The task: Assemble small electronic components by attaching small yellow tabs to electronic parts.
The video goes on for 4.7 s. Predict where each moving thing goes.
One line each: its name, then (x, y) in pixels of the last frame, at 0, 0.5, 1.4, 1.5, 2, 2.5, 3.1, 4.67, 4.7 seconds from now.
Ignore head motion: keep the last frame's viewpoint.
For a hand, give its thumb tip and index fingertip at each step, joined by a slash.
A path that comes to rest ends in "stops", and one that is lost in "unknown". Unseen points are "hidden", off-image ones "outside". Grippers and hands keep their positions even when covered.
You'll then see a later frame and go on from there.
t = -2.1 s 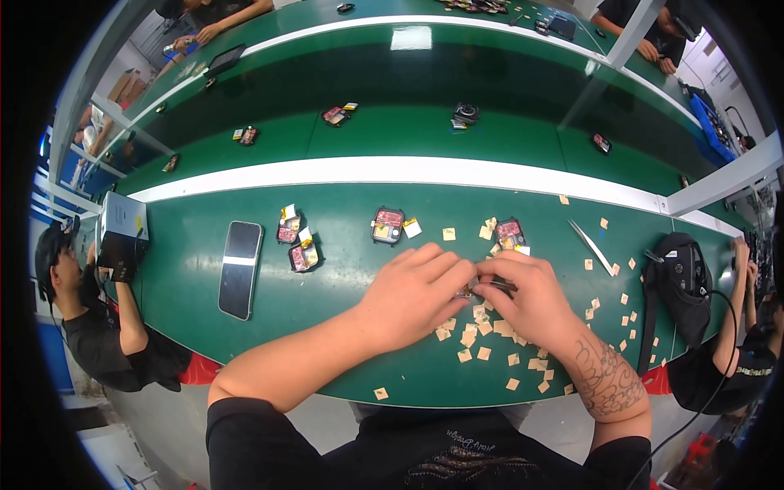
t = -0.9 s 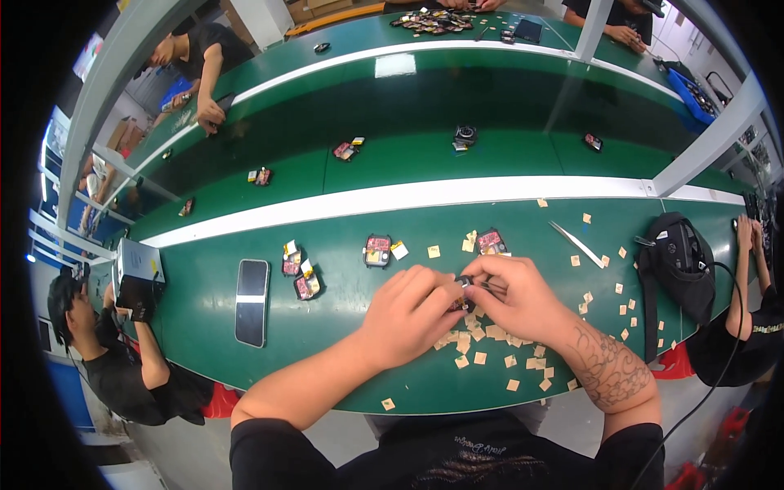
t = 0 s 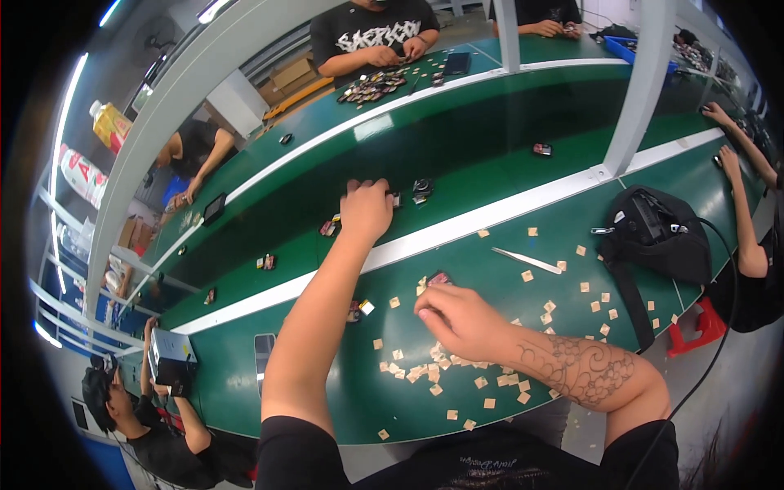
black tweezers: hidden hidden (436, 328) (438, 331) (450, 323) (452, 324) (456, 323) (450, 331) (450, 332)
black and red electronic module: (390, 200) (433, 183) (508, 158) stops
black and red electronic module: (421, 190) (432, 180) (434, 331) (439, 331) (441, 333) (438, 336) (431, 331) (432, 340) (431, 340)
left hand: (395, 197)/(387, 191) (435, 190)/(437, 173) (422, 346)/(418, 306) (424, 348)/(420, 307) (428, 351)/(421, 310) (428, 352)/(424, 322) (429, 351)/(426, 337) (429, 354)/(420, 331) (430, 354)/(420, 331)
right hand: (423, 315)/(420, 309) (415, 318)/(409, 314) (445, 331)/(429, 320) (449, 336)/(434, 325) (441, 330)/(439, 322) (445, 332)/(435, 318) (452, 331)/(433, 320) (439, 336)/(431, 328) (439, 336)/(431, 328)

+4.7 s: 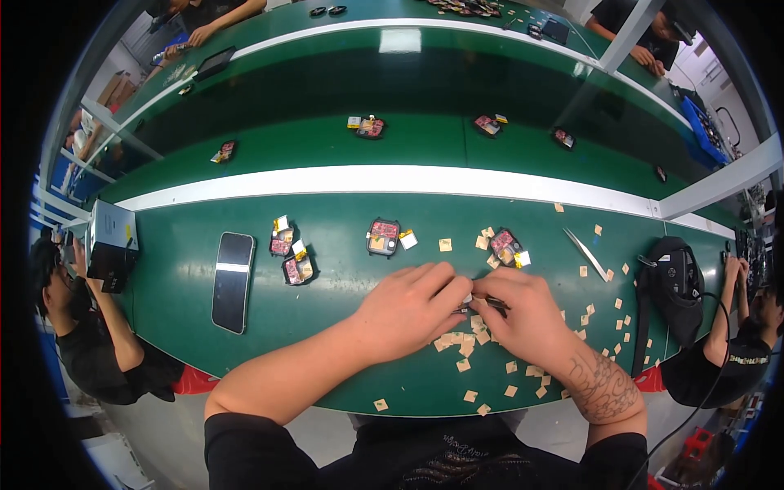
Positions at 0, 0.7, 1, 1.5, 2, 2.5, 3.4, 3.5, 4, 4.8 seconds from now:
black tweezers: (494, 301) (504, 286) (498, 290) hidden hidden hidden (500, 290) (503, 289) (517, 278) (510, 289)
black and red electronic module: (467, 304) (471, 297) (482, 295) (488, 152) (515, 150) (547, 149) stops
black and red electronic module: (488, 125) (488, 125) (488, 125) (488, 125) (491, 118) (436, 242) (481, 292) (480, 291) (472, 294) (463, 286)
left hand: (458, 319)/(463, 291) (457, 321)/(463, 300) (460, 308)/(467, 274) (468, 154)/(462, 141) (516, 140)/(518, 110) (465, 271)/(478, 228) (468, 303)/(499, 261) (468, 303)/(495, 258) (463, 311)/(491, 267) (459, 310)/(464, 294)
right hand: (478, 302)/(472, 290) (484, 284)/(482, 269) (474, 291)/(472, 274) (486, 275)/(496, 246) (473, 286)/(473, 281) (491, 285)/(483, 277) (496, 290)/(493, 280) (496, 287)/(495, 279) (493, 282)/(496, 260) (493, 294)/(484, 278)

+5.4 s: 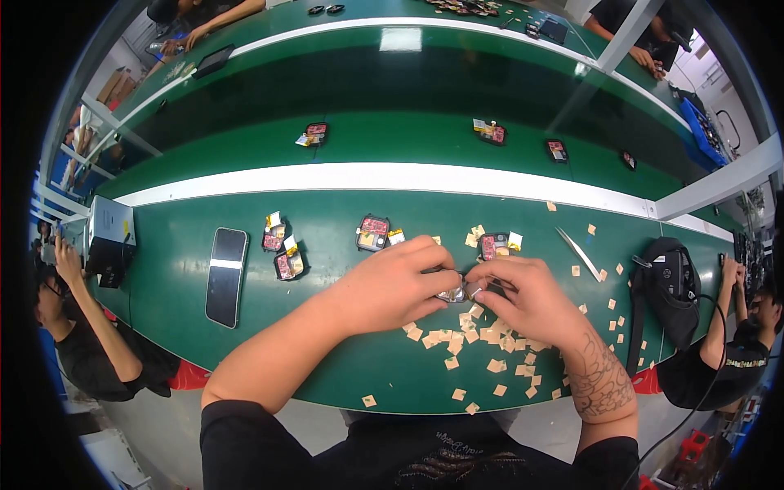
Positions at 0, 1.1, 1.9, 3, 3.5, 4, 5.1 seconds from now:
black tweezers: (496, 285) (490, 288) (488, 289) (493, 283) (489, 269) hidden hidden
black and red electronic module: (454, 290) (461, 289) (458, 292) (465, 295) (473, 279) (477, 130) (541, 138)
black and red electronic module: (492, 134) (492, 134) (492, 134) (492, 134) (492, 134) (492, 134) (481, 275)
left hand: (438, 306)/(452, 289) (446, 306)/(453, 284) (448, 308)/(453, 283) (449, 306)/(458, 283) (460, 283)/(459, 257) (473, 137)/(469, 124) (448, 278)/(465, 248)
right hand: (479, 298)/(471, 280) (479, 292)/(473, 277) (473, 293)/(470, 276) (474, 282)/(473, 273) (471, 279)/(471, 261) (487, 251)/(482, 246) (485, 245)/(473, 233)

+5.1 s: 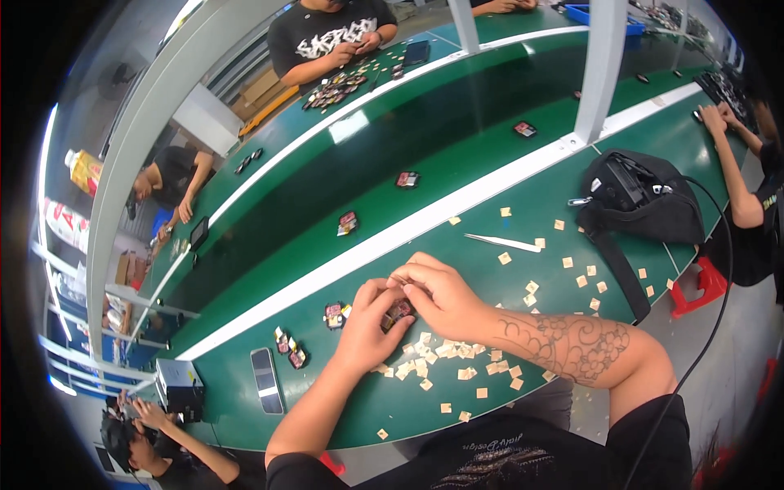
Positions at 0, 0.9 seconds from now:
black and red electronic module: (398, 311) (429, 311)
left hand: (410, 320)/(407, 293) (416, 336)/(394, 304)
right hand: (406, 285)/(392, 282) (425, 299)/(413, 296)

